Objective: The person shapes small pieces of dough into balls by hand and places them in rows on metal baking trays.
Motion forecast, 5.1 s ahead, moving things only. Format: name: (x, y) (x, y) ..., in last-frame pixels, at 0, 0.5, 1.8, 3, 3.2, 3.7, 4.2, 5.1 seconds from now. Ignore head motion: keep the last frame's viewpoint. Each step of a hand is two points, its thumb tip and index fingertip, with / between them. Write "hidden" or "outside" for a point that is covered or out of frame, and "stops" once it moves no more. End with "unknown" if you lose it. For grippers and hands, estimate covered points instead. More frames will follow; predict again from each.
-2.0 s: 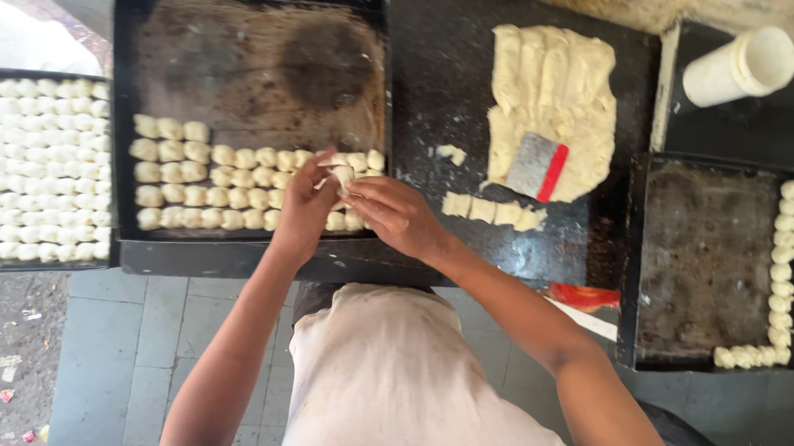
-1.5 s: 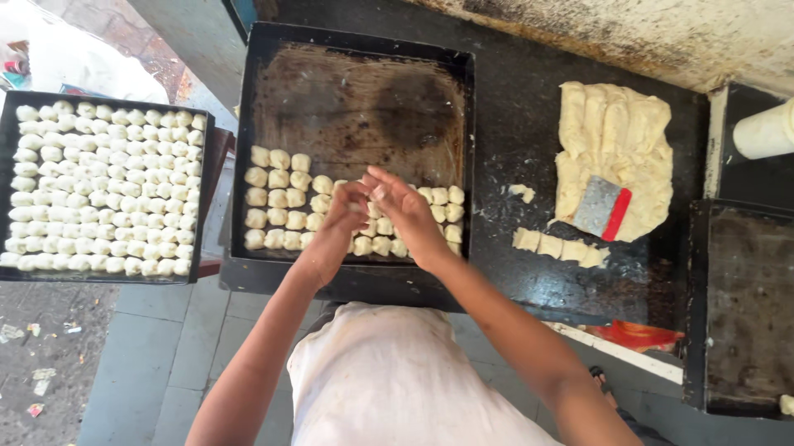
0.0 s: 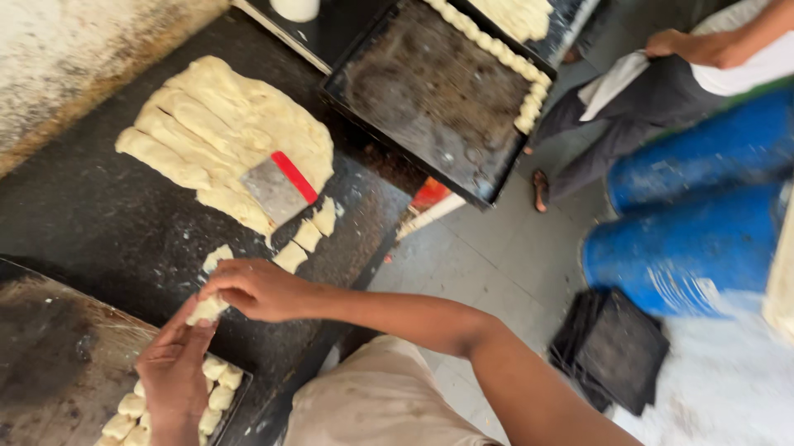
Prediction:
small dough piece: (207, 307) (201, 305) outside outside stops
small dough piece: (290, 256) (290, 256) (290, 256) (175, 320) (189, 327) (172, 343) (154, 386) (66, 436)
left hand: (202, 327)/(188, 302) (210, 318)/(202, 296) outside (153, 334)/(147, 308) (162, 345)/(165, 323) (164, 360)/(154, 335) (133, 405)/(116, 387) outside/(29, 441)
right hand: (221, 298)/(202, 302) (211, 299)/(181, 278) outside (174, 337)/(149, 330) (166, 337)/(133, 331) (174, 355)/(150, 352) (189, 337)/(162, 328) (67, 431)/(40, 435)

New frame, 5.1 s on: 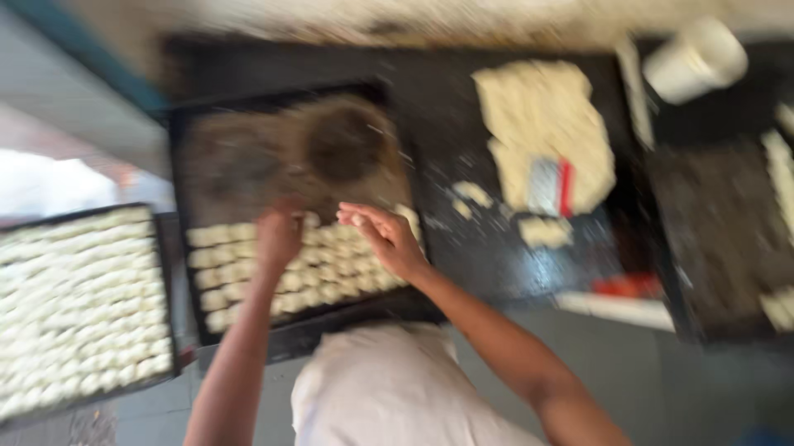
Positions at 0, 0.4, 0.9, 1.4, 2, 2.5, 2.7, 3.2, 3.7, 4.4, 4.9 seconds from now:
small dough piece: (533, 232) (528, 214) (478, 238) (428, 248) (397, 245) (357, 252) (344, 212) stops
small dough piece: (557, 232) (557, 232) (557, 232) (557, 232) (557, 232) (557, 232) (557, 232) (557, 232) (486, 220) (472, 221) (460, 235)
left hand: (293, 217)/(296, 205) (388, 225)/(393, 209) (487, 236)/(490, 223) (445, 259)/(435, 234) (393, 244)/(392, 221) (345, 237)/(329, 205) (308, 207)/(270, 178) (339, 218)/(335, 202) (497, 229)/(499, 206) (489, 226)/(486, 212) (478, 243)/(476, 233)
right hand: (360, 224)/(347, 212) (545, 225)/(538, 212) (517, 236)/(519, 221) (477, 279)/(467, 260) (461, 248)/(461, 228) (367, 258)/(362, 228) (342, 207)/(337, 187) (541, 239)/(542, 218) (529, 222)/(521, 206) (525, 243)/(521, 220) (494, 236)/(485, 224)

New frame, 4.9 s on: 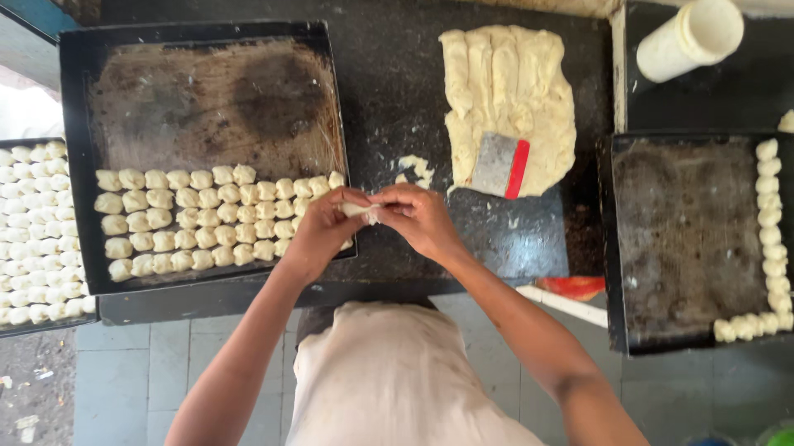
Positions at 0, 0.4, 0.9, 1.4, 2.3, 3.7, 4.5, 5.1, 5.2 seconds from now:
metal dough scraper with red handle: (500, 165) (500, 165) (500, 165) (500, 165) (500, 165) (500, 165) (500, 165) (560, 134) (559, 129)
small dough piece: (362, 211) (302, 201) (321, 190) (341, 190) hidden (265, 169) stops
long dough strip: hidden hidden hidden hidden hidden (631, 159) (583, 200) (553, 213) (539, 213)
left hand: (365, 219)/(367, 208) (309, 196)/(312, 186) (316, 194)/(325, 165) (341, 188)/(345, 168) (241, 162)/(218, 142) (436, 219)/(428, 195) (448, 209)/(459, 198) (406, 226)/(420, 209) (404, 224)/(416, 193)
right hand: (376, 214)/(370, 200) (378, 210)/(382, 183) (324, 216)/(319, 191) (398, 218)/(399, 195) (274, 166)/(259, 143) (486, 214)/(486, 187) (500, 244)/(489, 208) (550, 125)/(614, 117) (549, 125)/(616, 128)

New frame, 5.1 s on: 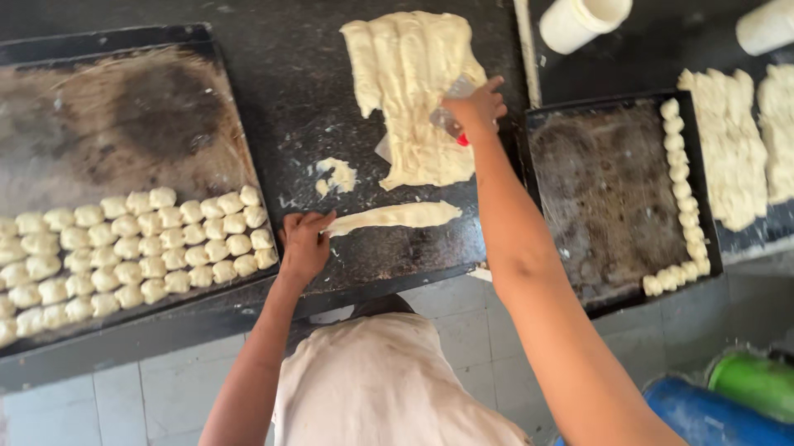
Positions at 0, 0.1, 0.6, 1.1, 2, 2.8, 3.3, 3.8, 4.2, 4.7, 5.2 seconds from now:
metal dough scraper with red handle: (454, 109) (452, 104) (359, 211) (391, 226) (369, 214) (369, 214) (369, 214) (369, 214) (369, 214) (381, 161) (394, 114)
long dough strip: (393, 217) (359, 228) (359, 228) (359, 228) hidden hidden hidden hidden hidden hidden hidden
small dough piece: hidden hidden hidden hidden (258, 274) (159, 275) (262, 245) (176, 287) (144, 216) stops
small dough piece: hidden hidden hidden hidden hidden hidden hidden hidden (341, 224) (341, 224) (249, 222)
left hand: (321, 238)/(331, 217) (315, 237)/(319, 203) (323, 255)/(335, 230) (326, 236)/(332, 228) (269, 285)/(235, 243) (152, 311)/(164, 273) (263, 255)/(258, 245) (194, 288)/(196, 248) (149, 243)/(142, 218) (340, 232)/(346, 213) (237, 220)/(256, 218)
right hand: (445, 102)/(504, 81) (444, 102)/(509, 91) (362, 198)/(368, 184) (383, 199)/(395, 187) (269, 273)/(250, 260) (191, 279)/(185, 251) (272, 243)/(257, 224) (183, 285)/(164, 250) (175, 212)/(159, 184) (407, 184)/(401, 153) (287, 210)/(274, 203)

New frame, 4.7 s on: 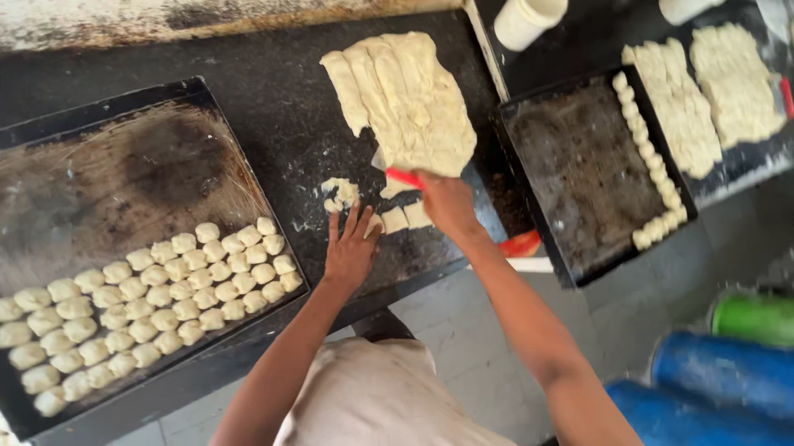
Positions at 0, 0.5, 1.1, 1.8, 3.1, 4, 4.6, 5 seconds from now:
metal dough scraper with red handle: (403, 177) (418, 137) stops
small dough piece: (373, 225) (296, 243) (250, 265) (282, 261) (227, 242) stops
small dough piece: (395, 221) (395, 221) (395, 221) (395, 221) (340, 253) (300, 272) (326, 254) (271, 256)
left hand: (374, 247)/(377, 228) (286, 242)/(300, 239) (256, 280)/(256, 256) (280, 265)/(276, 243) (330, 271)/(326, 230) (286, 282)/(294, 264) (318, 265)/(317, 257) (236, 287)/(245, 272)
right hand: (429, 196)/(421, 169) (331, 227)/(318, 222) (266, 263)/(256, 223) (317, 279)/(301, 263) (359, 243)/(349, 216) (288, 273)/(280, 255) (328, 261)/(317, 252) (265, 260)/(253, 244)

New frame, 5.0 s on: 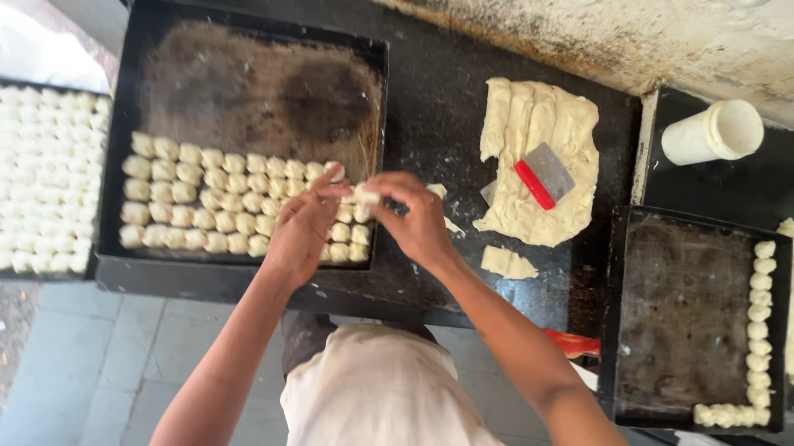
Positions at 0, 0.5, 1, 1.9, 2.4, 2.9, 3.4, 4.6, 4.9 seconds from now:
small dough piece: (366, 195) (347, 164) stops
small dough piece: (496, 260) (496, 260) (448, 211) (414, 216) (368, 199) (400, 221) (454, 218) (408, 179) (398, 171)
small dough piece: (522, 268) (522, 268) (522, 268) (522, 268) (522, 268) (522, 268) (522, 268) (522, 268) (529, 252)
left hand: (327, 205)/(342, 196) (341, 167)/(328, 143) (431, 212)/(438, 195) (405, 226)/(413, 209) (369, 196)/(378, 177) (394, 224)/(399, 210) (445, 226)/(445, 201) (381, 188)/(384, 165) (432, 227)/(434, 220)
right hand: (366, 195)/(365, 175) (472, 243)/(471, 230) (455, 208)/(445, 192) (419, 220)/(420, 201) (380, 226)/(373, 201) (415, 236)/(416, 230) (467, 240)/(462, 225) (446, 223)/(442, 209) (526, 254)/(531, 245)

